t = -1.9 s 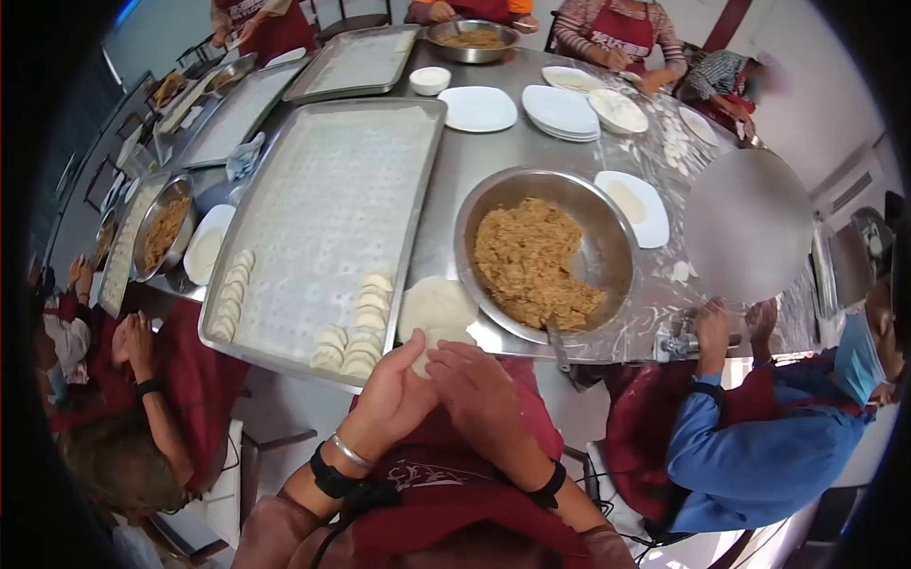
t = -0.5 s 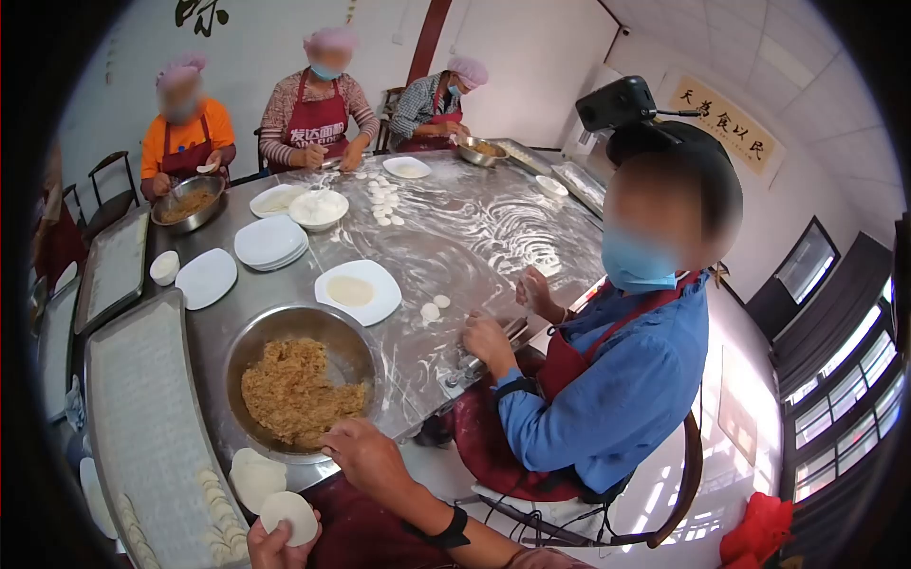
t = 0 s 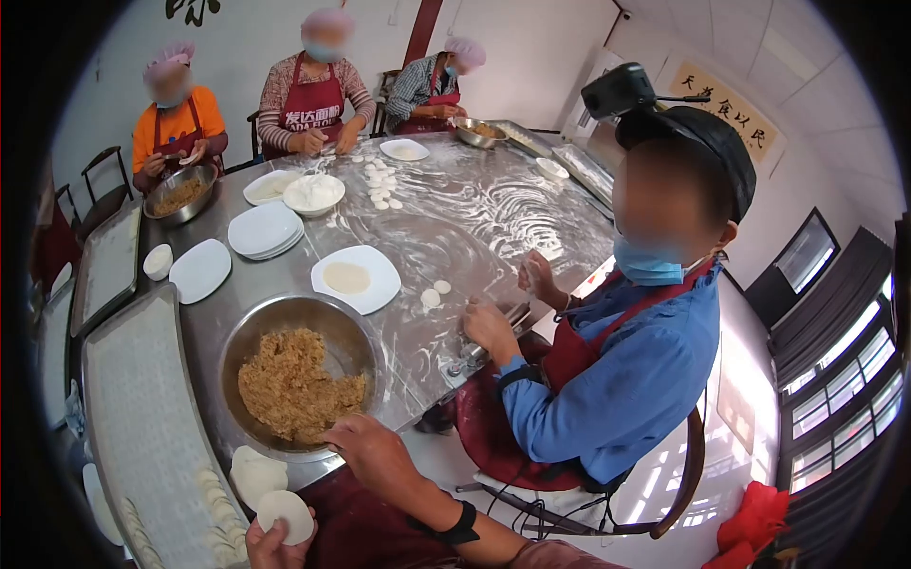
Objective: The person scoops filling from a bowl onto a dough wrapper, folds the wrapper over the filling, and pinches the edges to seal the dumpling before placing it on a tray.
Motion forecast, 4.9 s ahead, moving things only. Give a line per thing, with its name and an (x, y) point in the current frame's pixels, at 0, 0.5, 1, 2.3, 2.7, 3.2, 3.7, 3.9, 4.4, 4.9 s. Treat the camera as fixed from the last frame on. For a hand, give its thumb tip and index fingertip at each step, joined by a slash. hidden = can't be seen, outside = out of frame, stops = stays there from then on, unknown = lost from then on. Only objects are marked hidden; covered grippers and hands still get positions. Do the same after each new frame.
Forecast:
round dough wrapper (dumpling): (285, 516) (282, 517) (253, 505) (256, 447) (248, 441) (265, 451) stops
flat metal filling spatula: (326, 445) (338, 406) (351, 369) (336, 373) (266, 444) (299, 441) (353, 414) (363, 406) (348, 405) (356, 377)
left hand: (282, 523)/(286, 501) (279, 522)/(281, 498) (248, 509)/(250, 484) (237, 444)/(253, 423) (220, 434)/(246, 416) (229, 447)/(259, 426) (218, 455)/(252, 435) stops
right hand: (336, 446)/(331, 436) (344, 441)/(339, 432) (371, 356)/(372, 353) (368, 362)/(362, 360) (316, 464)/(303, 455) (337, 421)/(328, 418) (393, 406)/(381, 402) (402, 401)/(389, 397) (385, 394)/(372, 395) (395, 370)/(389, 370)

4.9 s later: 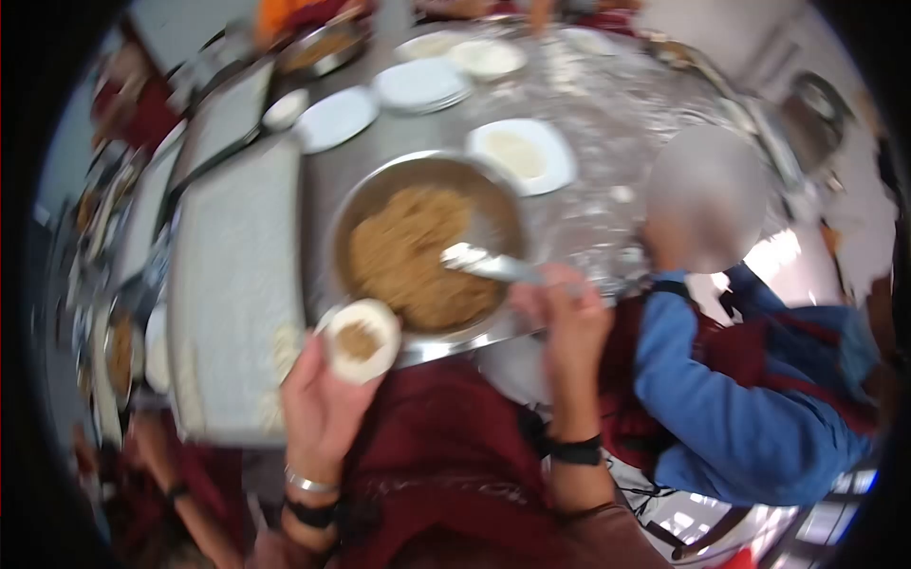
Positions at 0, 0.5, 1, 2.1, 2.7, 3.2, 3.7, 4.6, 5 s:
round dough wrapper (dumpling): (360, 340) (360, 343) (359, 336) (326, 352) (332, 373) (331, 361) (311, 363) (330, 366) (335, 360)
flat metal filling spatula: (501, 267) (484, 259) (479, 258) (404, 343) (406, 342) (415, 345) (401, 339) (409, 346) (466, 309)
left hand: (302, 331)/(351, 310) (306, 329)/(353, 309) (311, 324)/(353, 304) (282, 331)/(325, 315) (297, 347)/(348, 335) (296, 340)/(346, 331) (288, 351)/(320, 325) (323, 359)/(333, 332) (291, 342)/(334, 325)
right hand: (552, 274)/(543, 271) (506, 248)/(500, 248) (514, 254)/(506, 250) (459, 319)/(445, 319) (458, 312)/(444, 312) (468, 326)/(455, 323) (454, 328)/(444, 321) (462, 330)/(450, 324) (488, 314)/(487, 304)

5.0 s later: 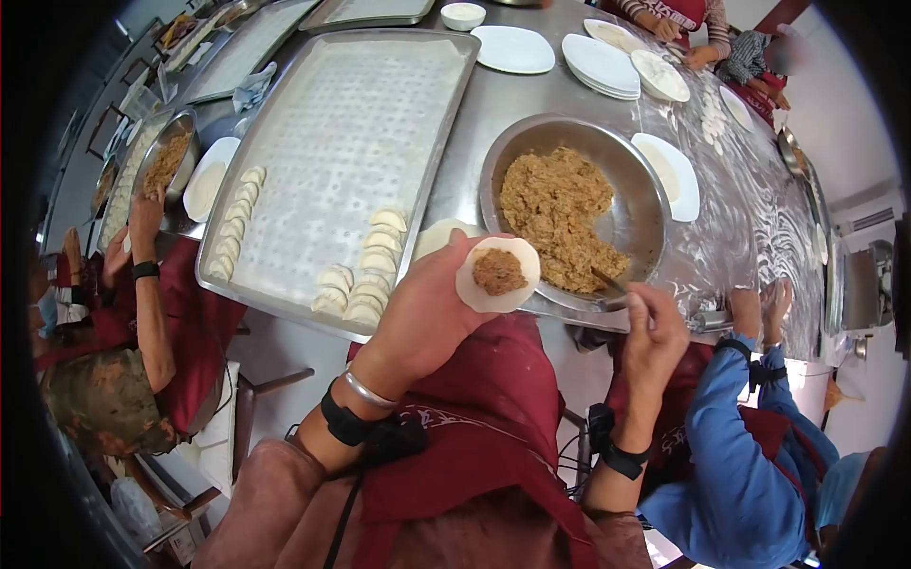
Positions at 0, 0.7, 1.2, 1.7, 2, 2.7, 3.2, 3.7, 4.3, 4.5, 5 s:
round dough wrapper (dumpling): (498, 273) (514, 274) (505, 265) (495, 251) (497, 257) (508, 270) (506, 279) (507, 289) (506, 294) (501, 299) (496, 307)
left hand: (458, 232)/(511, 238) (508, 278)/(529, 258) (502, 263)/(514, 232) (480, 257)/(489, 225) (488, 271)/(494, 234) (498, 281)/(507, 241) (501, 290)/(511, 249) (503, 299)/(512, 253) (499, 301)/(509, 255) (495, 308)/(515, 259) (496, 329)/(509, 251)
right hand: (633, 299)/(635, 290) (523, 297)/(529, 285) (517, 263)/(526, 233) (512, 268)/(526, 240) (522, 267)/(528, 251) (518, 285)/(544, 236) (514, 285)/(528, 261) (502, 298)/(518, 259) (508, 297)/(517, 280) (502, 304)/(509, 288) (507, 306)/(514, 283)

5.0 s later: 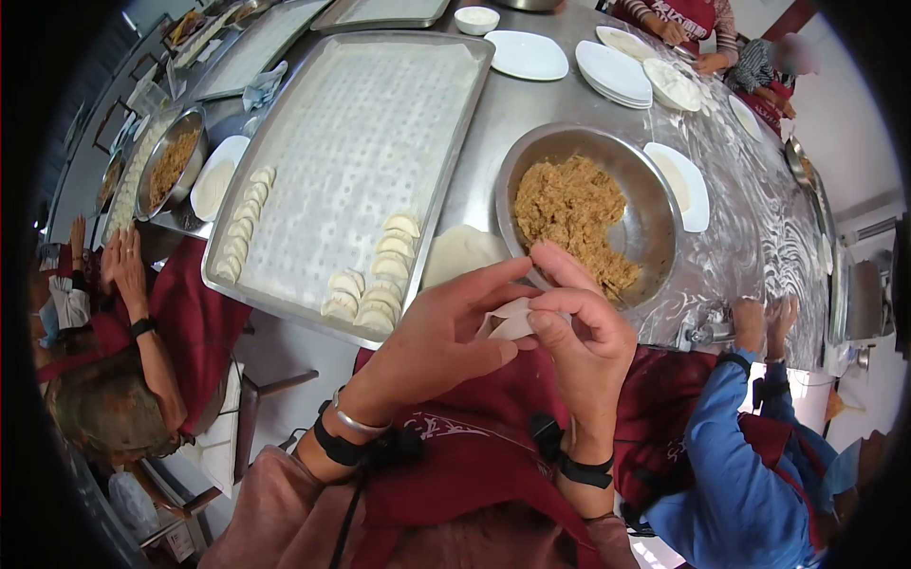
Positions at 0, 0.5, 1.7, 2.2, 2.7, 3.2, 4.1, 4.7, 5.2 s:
round dough wrapper (dumpling): (515, 319) (506, 306) (447, 306) (476, 315) (473, 325) (484, 316) (481, 365) (461, 325) (460, 318)
left hand: (517, 341)/(530, 263) (505, 318)/(517, 268) (450, 322)/(460, 266) (480, 339)/(490, 275) (480, 337)/(486, 269) (475, 333)/(488, 276) (486, 353)/(498, 299) (469, 342)/(476, 280) (435, 300)/(480, 280)
right hand: (527, 318)/(534, 295) (517, 317)/(525, 298) (450, 316)/(455, 289) (467, 323)/(478, 291) (472, 327)/(478, 319) (471, 317)/(481, 300) (462, 349)/(471, 327) (452, 318)/(461, 272) (446, 326)/(463, 262)

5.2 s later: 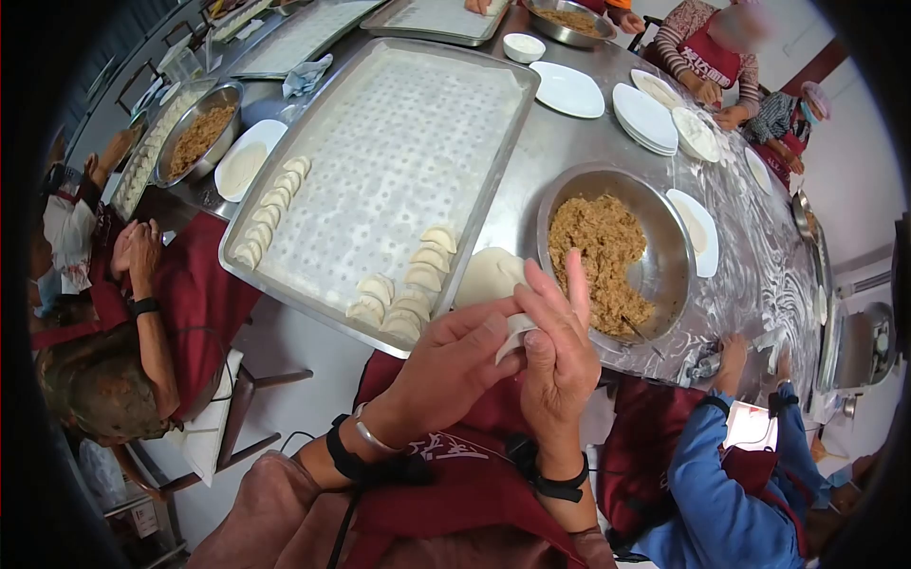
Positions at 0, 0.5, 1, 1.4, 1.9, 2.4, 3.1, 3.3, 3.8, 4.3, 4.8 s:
round dough wrapper (dumpling): (517, 334) (530, 336) (531, 335) (535, 339) (530, 361) (533, 343) (543, 355) (543, 359) (537, 365) (538, 388) (539, 389)
left hand: (497, 315)/(532, 301) (511, 327)/(545, 295) (515, 328)/(551, 290) (508, 325)/(549, 296) (503, 317)/(554, 327) (540, 365)/(558, 325) (536, 361)/(549, 314) (537, 368)/(549, 332) (534, 364)/(549, 330) (539, 377)/(554, 349) (539, 390)/(559, 350)
right hand: (510, 341)/(524, 283) (522, 323)/(539, 271) (541, 326)/(552, 315) (532, 335)/(548, 306) (523, 363)/(530, 332) (527, 355)/(537, 334) (538, 346)/(550, 326) (538, 350)/(548, 331) (533, 350)/(540, 339) (532, 367)/(542, 359) (530, 393)/(540, 362)

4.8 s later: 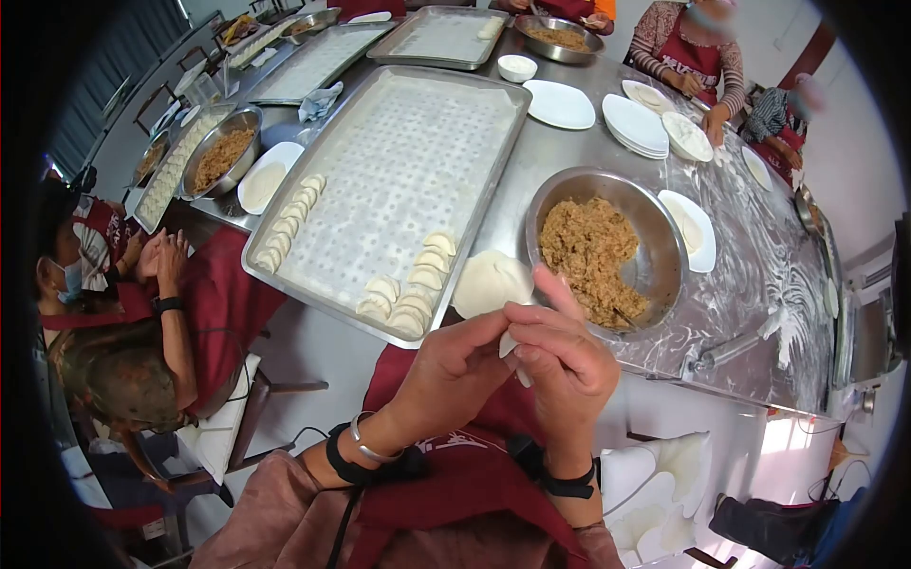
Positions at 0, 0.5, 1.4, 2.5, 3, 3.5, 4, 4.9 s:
round dough wrapper (dumpling): (514, 351) (488, 275) (432, 251) (393, 260) (400, 266) hidden hidden (381, 263)
left hand: (515, 354)/(530, 315) (501, 302)/(512, 255) (439, 227)/(477, 229) (392, 267)/(405, 254) (398, 272)/(411, 259) (396, 275)/(407, 258) (412, 280)/(414, 264) (445, 279)/(461, 294)
right hand: (507, 357)/(511, 324) (493, 287)/(494, 253) (434, 268)/(453, 207) (525, 308)/(524, 291) (504, 314)/(508, 293) (498, 302)/(501, 277) (470, 321)/(467, 269) (498, 273)/(496, 264)

